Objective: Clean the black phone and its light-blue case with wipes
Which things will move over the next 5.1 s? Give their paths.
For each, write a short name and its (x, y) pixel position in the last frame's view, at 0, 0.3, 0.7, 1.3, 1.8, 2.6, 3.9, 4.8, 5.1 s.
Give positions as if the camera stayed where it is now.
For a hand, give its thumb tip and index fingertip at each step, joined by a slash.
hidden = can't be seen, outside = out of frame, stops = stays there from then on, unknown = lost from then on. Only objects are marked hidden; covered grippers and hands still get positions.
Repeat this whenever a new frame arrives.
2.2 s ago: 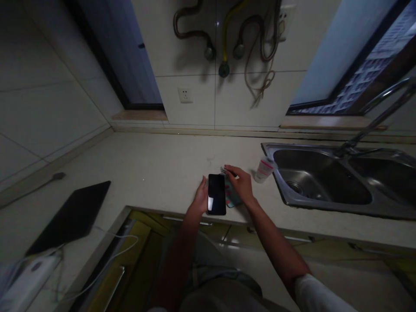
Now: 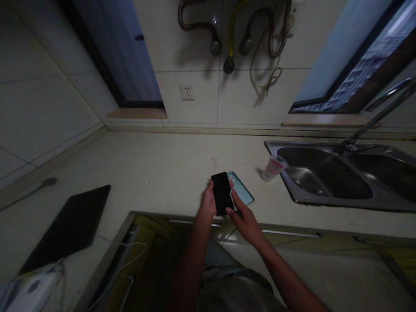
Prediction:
black-screened phone with white back: (222, 193) (223, 195) (226, 196) (230, 200) (228, 198) (226, 193) stops
small folded wipe: hidden (231, 187) (224, 174) hidden hidden hidden hidden (243, 209) (241, 205)
left hand: (211, 179)/(227, 180) (215, 181)/(225, 181) (218, 182)/(221, 180) (221, 182)/(224, 181) (214, 181)/(222, 179) stops
right hand: (229, 209)/(232, 190) (227, 197)/(229, 181) (222, 182)/(221, 169) (220, 180)/(218, 181) (222, 185)/(215, 179) (224, 219)/(214, 216) (235, 213)/(237, 198) (237, 210)/(236, 199) (233, 207)/(234, 196)

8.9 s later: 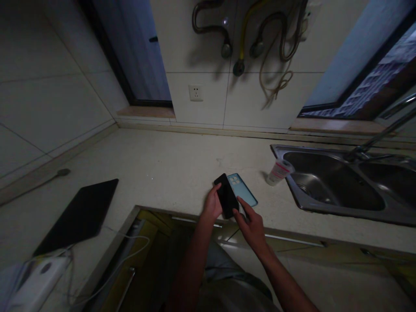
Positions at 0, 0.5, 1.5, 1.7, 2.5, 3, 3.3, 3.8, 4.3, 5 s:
black-screened phone with white back: (226, 196) (226, 195) (226, 196) (226, 196) (226, 194) (228, 194) (230, 194) (233, 198) (235, 203) (227, 195)
small folded wipe: (242, 209) (243, 208) (242, 208) (243, 209) (242, 205) (244, 200) (248, 192) (233, 176) (228, 179) (222, 184)
left hand: (222, 184)/(227, 181) (222, 184)/(227, 182) (222, 184)/(227, 182) (222, 184)/(227, 183) (226, 186)/(225, 182) (226, 187)/(224, 181) (227, 187)/(225, 181) (230, 192)/(228, 182) (232, 196)/(229, 186) (226, 191)/(223, 182)
right hand: (235, 211)/(236, 198) (235, 210)/(237, 197) (235, 210)/(236, 198) (235, 210)/(236, 198) (239, 212)/(236, 200) (243, 207)/(239, 200) (247, 199)/(243, 190) (228, 188)/(227, 175) unknown

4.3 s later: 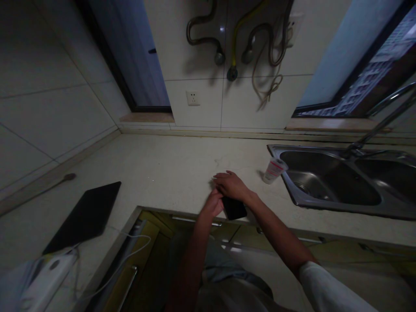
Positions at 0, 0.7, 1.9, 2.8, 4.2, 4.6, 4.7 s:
black-screened phone with white back: (232, 201) (225, 194) (222, 191) (213, 192) (224, 201) (221, 197) (219, 196)
small folded wipe: (225, 178) (220, 183) (242, 196) (228, 193) (211, 180) (207, 189) (211, 190)
left hand: (229, 194)/(227, 185) (223, 190)/(220, 181) (218, 184)/(219, 180) (208, 179)/(218, 179) (223, 187)/(226, 189) (216, 187)/(219, 183) (215, 185)/(219, 183)

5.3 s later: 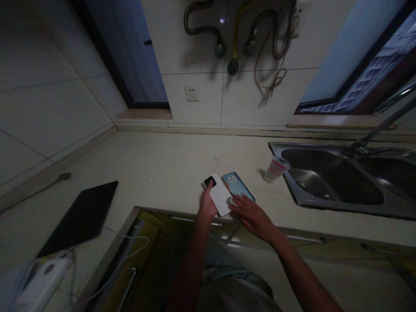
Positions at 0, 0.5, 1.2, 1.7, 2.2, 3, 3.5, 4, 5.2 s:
small folded wipe: (231, 202) (251, 184) (252, 185) (253, 189) stops
left hand: (212, 180)/(224, 183) (213, 182)/(221, 183) (215, 183)/(223, 184) (215, 183)/(224, 184) (216, 183)/(225, 185) (217, 184)/(224, 184) stops
right hand: (239, 214)/(227, 207) (255, 195)/(248, 184) (253, 193)/(248, 185) (248, 200)/(242, 193) (229, 213)/(221, 205) (224, 215)/(220, 200) (228, 211)/(225, 196) (230, 211)/(225, 196) (232, 209)/(228, 194)

